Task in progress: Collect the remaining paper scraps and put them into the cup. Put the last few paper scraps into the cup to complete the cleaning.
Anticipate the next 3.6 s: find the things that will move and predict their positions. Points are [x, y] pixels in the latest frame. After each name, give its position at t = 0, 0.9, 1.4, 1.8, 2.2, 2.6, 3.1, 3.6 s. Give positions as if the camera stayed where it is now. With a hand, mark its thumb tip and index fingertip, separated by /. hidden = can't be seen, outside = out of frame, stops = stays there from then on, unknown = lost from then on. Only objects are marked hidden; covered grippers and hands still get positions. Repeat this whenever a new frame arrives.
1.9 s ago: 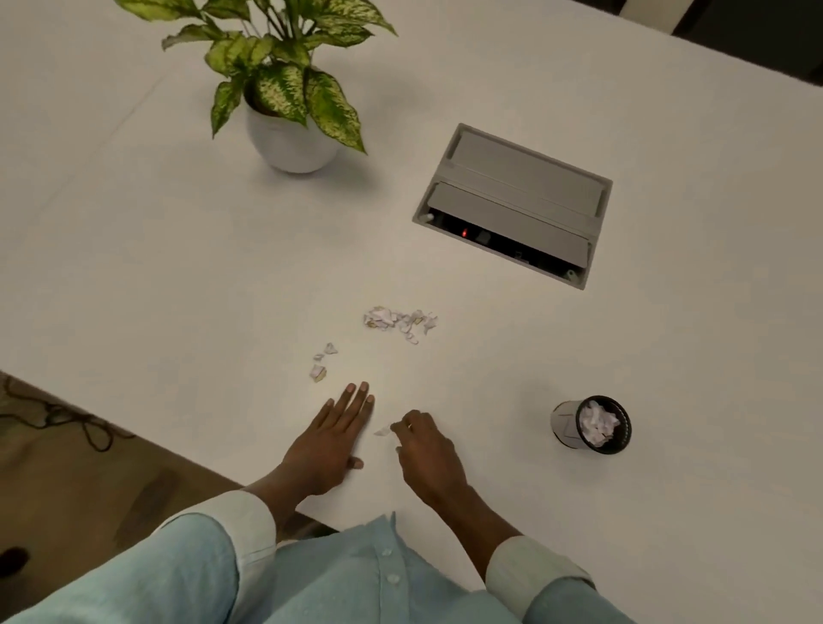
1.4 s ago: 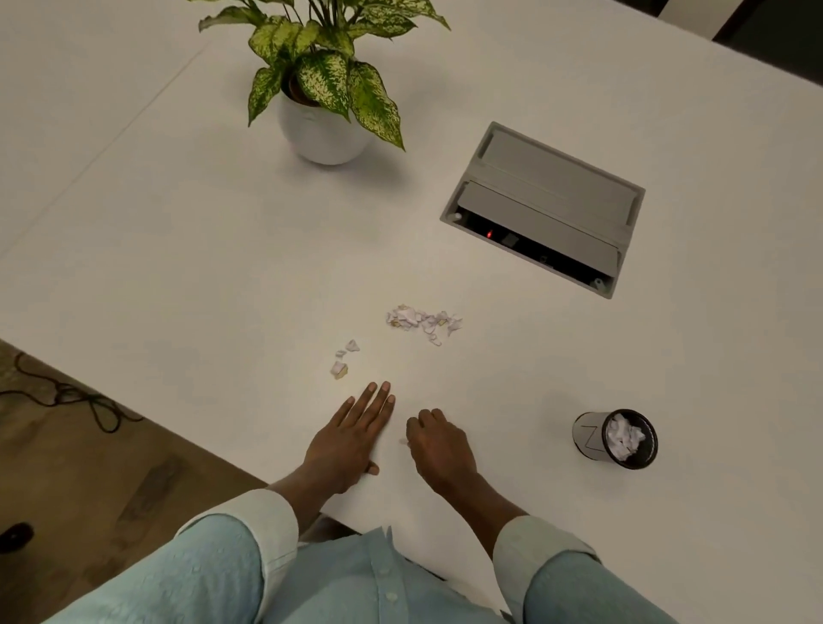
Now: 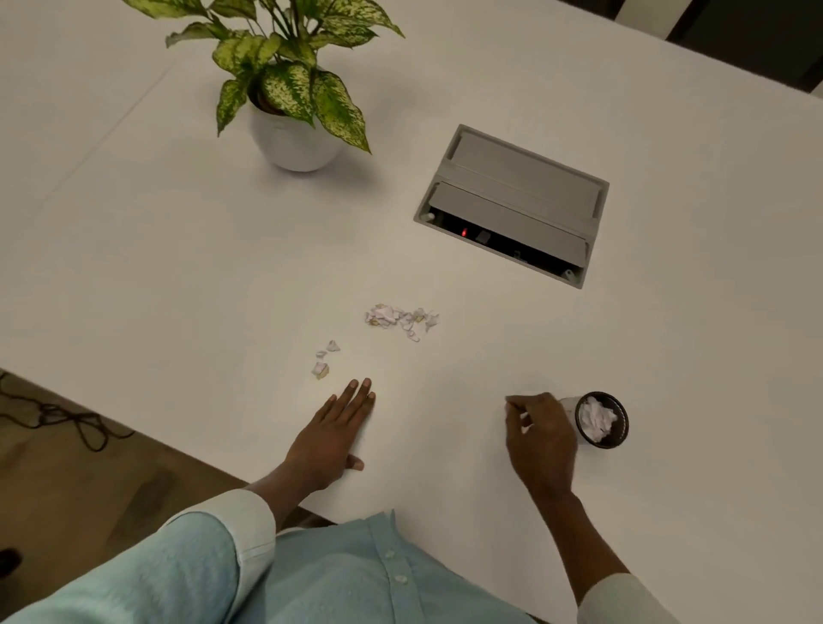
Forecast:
bunch of crumpled paper scraps: [400, 319] [405, 315] [407, 326] [477, 359] [595, 407] [621, 421] [609, 418] [609, 418]
left hand: [366, 461]/[369, 390] [388, 325]/[393, 300] [387, 325]/[393, 329] [476, 358]/[476, 361] [583, 403]/[581, 408] [615, 422]/[613, 417] [548, 447]/[529, 392] [478, 478]/[487, 395]
right hand: [514, 409]/[511, 404] [409, 334]/[415, 300] [427, 333]/[424, 335] [502, 387]/[505, 385] [615, 428]/[619, 430] [644, 431]/[634, 423] [618, 462]/[625, 423] [570, 437]/[591, 413]

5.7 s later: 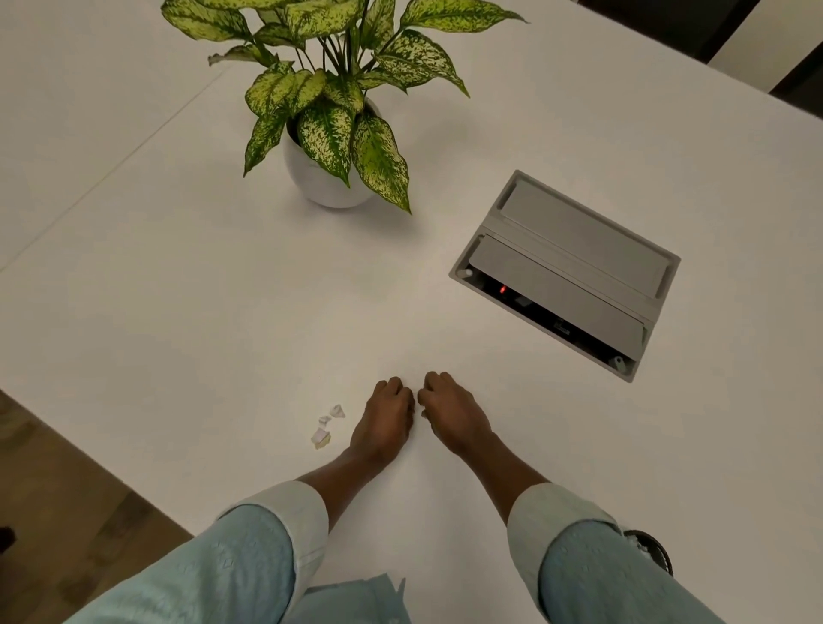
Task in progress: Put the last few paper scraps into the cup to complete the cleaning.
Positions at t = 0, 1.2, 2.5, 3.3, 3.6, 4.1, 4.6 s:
bunch of small paper bits: [327, 426] [327, 426] [327, 426] [322, 441] [319, 440] [368, 491] [422, 550]
left hand: [399, 409]/[405, 415] [629, 568]/[639, 574] [306, 517]/[266, 453] [310, 516]/[268, 450] [309, 516]/[267, 450] [311, 515]/[267, 451] [324, 519]/[296, 453]
right hand: [431, 404]/[429, 404] [665, 598]/[669, 592] [393, 460]/[385, 447] [338, 428]/[335, 429] [326, 434]/[318, 427] [343, 467]/[334, 462] [422, 559]/[410, 553]

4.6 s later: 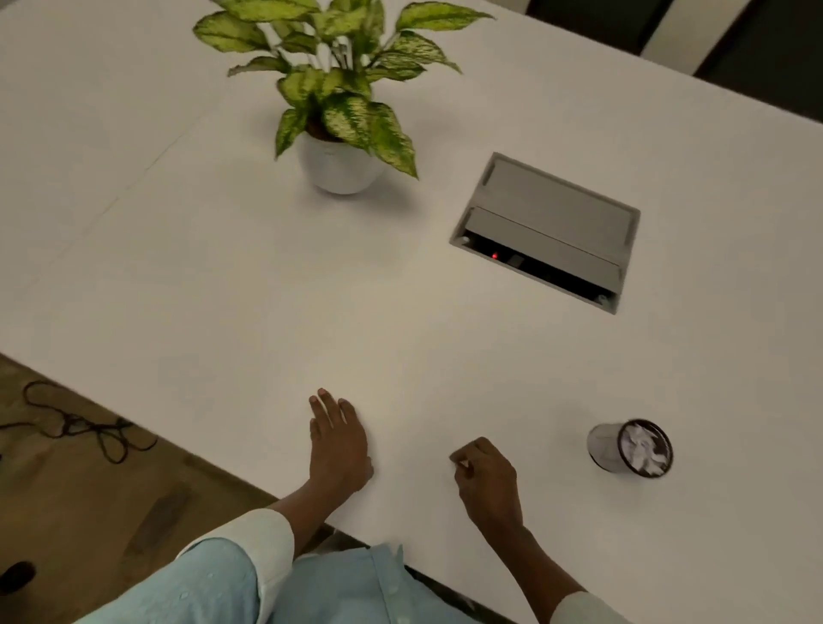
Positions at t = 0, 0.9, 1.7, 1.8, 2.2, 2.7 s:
bunch of small paper bits: [463, 463] [666, 455] [655, 440] stops
left hand: [371, 455]/[339, 401] [486, 497]/[495, 411] [482, 496]/[493, 410] stops
right hand: [464, 469]/[454, 464] [669, 461]/[666, 445] [647, 470]/[638, 457] [627, 474]/[616, 457] [575, 486]/[574, 438] [581, 501]/[563, 487]

